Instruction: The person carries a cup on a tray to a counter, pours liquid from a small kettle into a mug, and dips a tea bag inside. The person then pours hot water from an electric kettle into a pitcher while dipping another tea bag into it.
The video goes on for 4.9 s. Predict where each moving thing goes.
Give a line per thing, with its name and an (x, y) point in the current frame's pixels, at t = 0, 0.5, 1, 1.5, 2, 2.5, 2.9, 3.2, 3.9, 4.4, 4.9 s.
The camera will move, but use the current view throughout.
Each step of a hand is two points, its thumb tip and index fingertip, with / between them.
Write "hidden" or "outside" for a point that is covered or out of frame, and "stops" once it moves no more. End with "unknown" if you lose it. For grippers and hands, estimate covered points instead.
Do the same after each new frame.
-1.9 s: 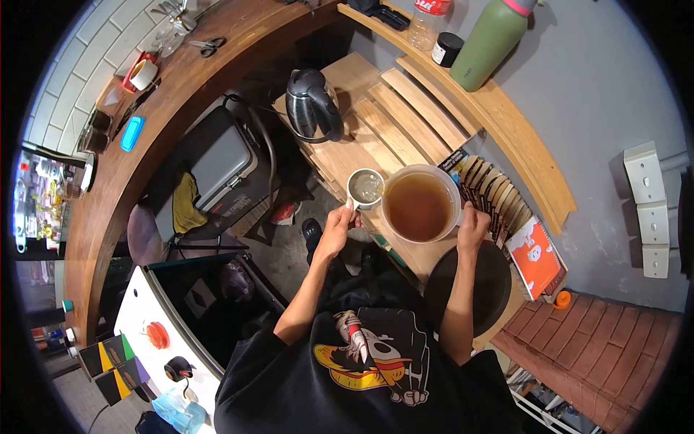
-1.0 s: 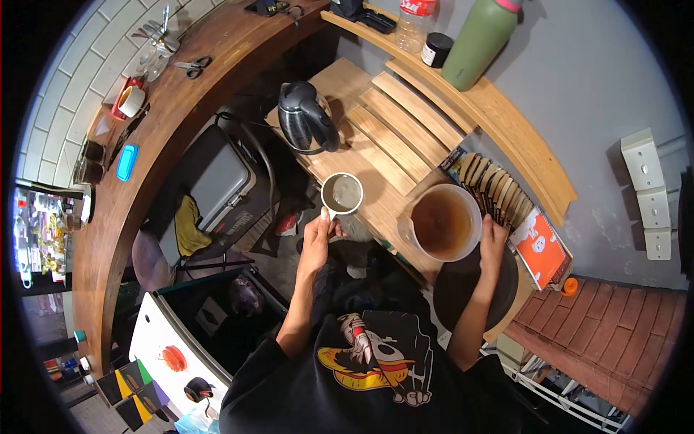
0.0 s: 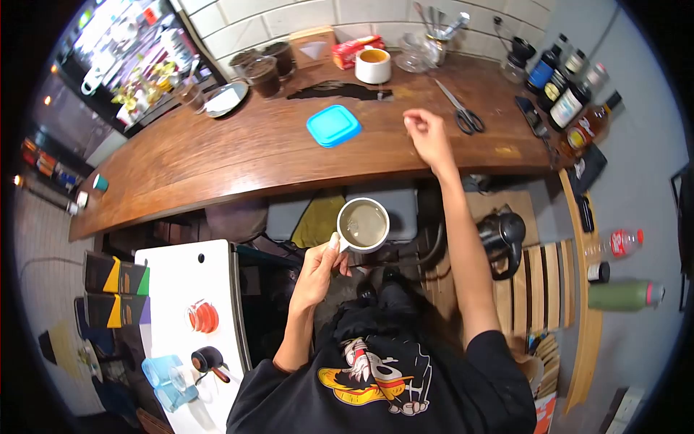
white ceramic mug: (363, 225) (323, 188) (339, 151) (354, 151) (360, 153) stops
tea bag on a string: hidden hidden (368, 48) (346, 129) (355, 139) (356, 145) (362, 141) (360, 136) (364, 129) (358, 126) (345, 120)
left hand: (334, 235)/(338, 264) (297, 204)/(309, 229) (312, 162)/(321, 188) (329, 158)/(336, 185) (334, 157)/(340, 185) (336, 158)/(342, 185) (335, 158)/(341, 184) (335, 159)/(345, 184) (334, 155)/(344, 174) (339, 153)/(343, 180) (336, 151)/(339, 181)
right hand: (405, 117)/(406, 114) (374, 84)/(380, 83) (372, 13)/(374, 16) (351, 54)/(352, 59) (360, 100)/(362, 105) (358, 102)/(358, 106) (360, 99)/(361, 103) (361, 97)/(359, 101) (364, 98)/(362, 102) (372, 94)/(371, 95) (370, 87)/(369, 87)

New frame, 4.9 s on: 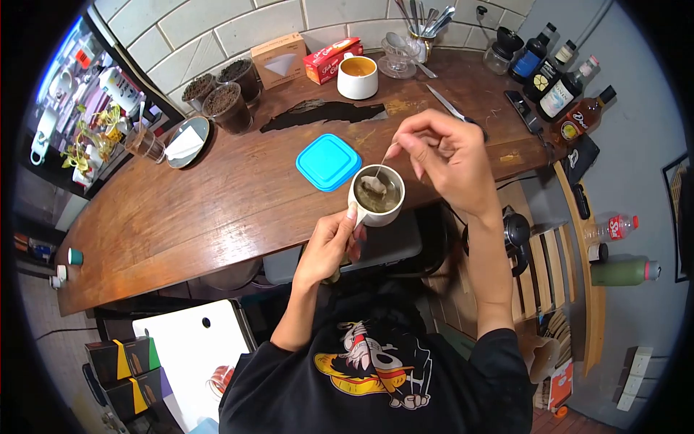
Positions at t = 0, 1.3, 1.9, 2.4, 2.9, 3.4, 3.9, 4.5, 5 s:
white ceramic mug: (376, 195) (379, 194) (379, 194) (378, 194) (379, 194) (379, 194) (379, 194) (379, 195) (396, 197)
tea bag on a string: (374, 186) (385, 186) (392, 191) (390, 193) (380, 188) (387, 189) (394, 187) (400, 195) (412, 198)
left hand: (350, 205)/(356, 235) (349, 200)/(350, 233) (349, 200)/(351, 232) (349, 197)/(350, 232) (352, 200)/(353, 231) (354, 200)/(351, 232) (352, 199)/(351, 231) (351, 199)/(354, 230) (368, 201)/(364, 234)
right hand: (402, 138)/(399, 136) (411, 137)/(405, 137) (420, 140)/(415, 140) (401, 148)/(398, 151) (407, 142)/(404, 144) (400, 157)/(399, 158) (430, 146)/(424, 147) (425, 150)/(420, 151) (429, 160)/(426, 159)

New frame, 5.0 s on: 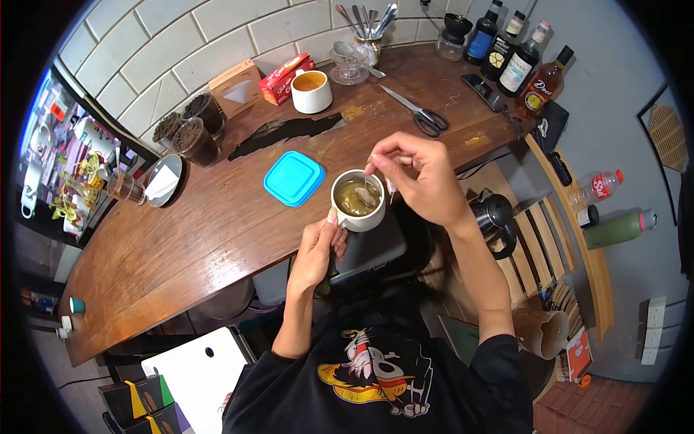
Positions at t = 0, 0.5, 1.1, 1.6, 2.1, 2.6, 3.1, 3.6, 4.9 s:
white ceramic mug: (358, 200) (428, 211) (532, 290) (551, 354) (553, 373) (560, 360) (568, 348) (568, 332) (567, 334)
tea bag on a string: (365, 196) (454, 208) (565, 307) (578, 366) (573, 388) (579, 375) (588, 358) (590, 332) (588, 339)
left hand: (331, 208)/(334, 241) (400, 215)/(399, 244) (520, 283)/(500, 300) (547, 345)/(529, 356) (552, 367)/(537, 376) (556, 357)/(542, 365) (566, 341)/(550, 350) (567, 319)/(554, 326) (566, 321)/(553, 328)
right hand: (375, 156)/(373, 156) (486, 177)/(482, 177) (584, 295)/(583, 295) (589, 362)/(589, 360) (585, 381)/(585, 379) (592, 372)/(591, 371) (599, 365)/(599, 363) (595, 349)/(593, 348) (593, 356)/(592, 355)

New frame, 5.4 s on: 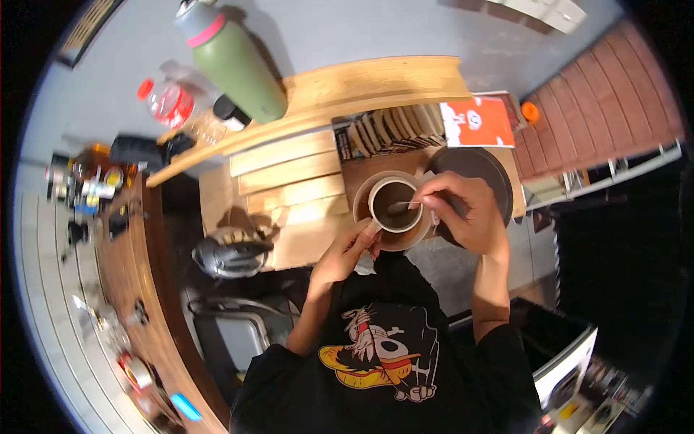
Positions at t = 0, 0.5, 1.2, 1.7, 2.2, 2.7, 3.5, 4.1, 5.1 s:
white ceramic mug: (396, 205) (403, 227) (444, 260) (423, 256) (410, 262) (406, 259) (389, 291) (392, 293) (397, 287)
tea bag on a string: (397, 207) (419, 242) (474, 291) (441, 272) (420, 276) (428, 279) (410, 223) (400, 231) (406, 229)
left hand: (371, 220)/(378, 239) (396, 255)/(406, 259) (446, 287)/(454, 287) (431, 283)/(442, 281) (418, 288)/(430, 287) (414, 286)/(426, 285) (401, 315)/(414, 304) (405, 317)/(418, 305) (407, 311)/(421, 302)
right hand: (427, 195)/(423, 193) (425, 200)/(421, 200) (482, 250)/(476, 250) (449, 230)/(446, 233) (424, 242)/(420, 244) (436, 226)/(432, 228) (404, 184)/(404, 186) (396, 191)/(399, 193) (400, 189)/(399, 187)

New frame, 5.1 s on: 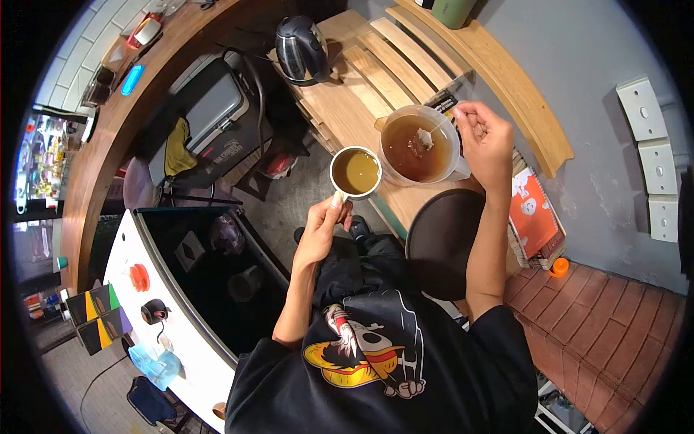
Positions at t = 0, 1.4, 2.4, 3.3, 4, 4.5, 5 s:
white ceramic mug: (356, 173) (356, 174) (297, 221) (206, 354) (199, 365) (188, 362) (188, 362)
tea bag on a string: (424, 139) (418, 158) (413, 163) hidden hidden hidden hidden
left hand: (336, 194)/(349, 213) (338, 196)/(347, 215) (286, 252)/(303, 264) (212, 370)/(224, 365) (204, 375)/(213, 369) (194, 373)/(200, 370) (236, 366)/(237, 366)
right hand: (458, 109)/(458, 111) (440, 130)/(442, 130) (423, 151)/(423, 150) (369, 190)/(382, 168) (233, 353)/(234, 351) (216, 335)/(214, 331) (163, 314)/(139, 315)

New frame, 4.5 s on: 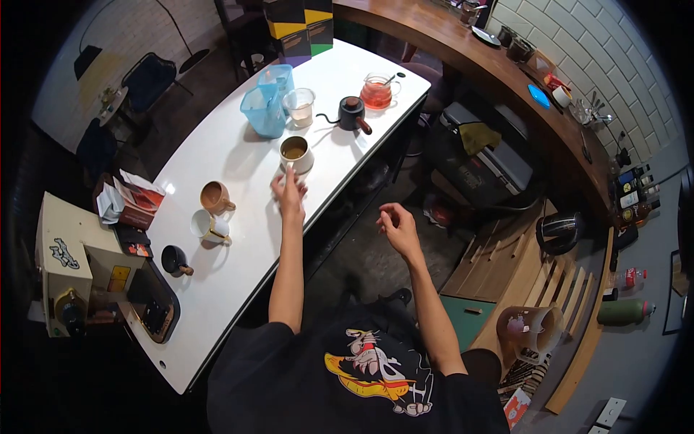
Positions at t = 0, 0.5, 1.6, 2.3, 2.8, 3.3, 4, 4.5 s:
small black gooseneck kettle: (351, 114) (350, 114) (500, 247) (444, 156) (365, 124) (341, 123) (345, 114) (370, 106)
black kettle lid with wooden knob: (352, 104) (351, 103) (511, 245) (454, 150) (368, 115) (341, 112) (418, 93) (408, 84)
left hand: (288, 165)/(284, 171) (328, 230)/(323, 230) (462, 266)/(465, 268) (441, 177)/(441, 176) (378, 139)/(373, 137) (351, 128)/(352, 132) (353, 118)/(360, 123) (376, 113)/(382, 120)
right hand: (381, 210)/(380, 205) (357, 128)/(354, 95) (495, 260)/(522, 247) (453, 167)/(461, 154) (379, 124)/(381, 127) (358, 105)/(365, 99) (418, 96)/(423, 93) (416, 90)/(423, 85)

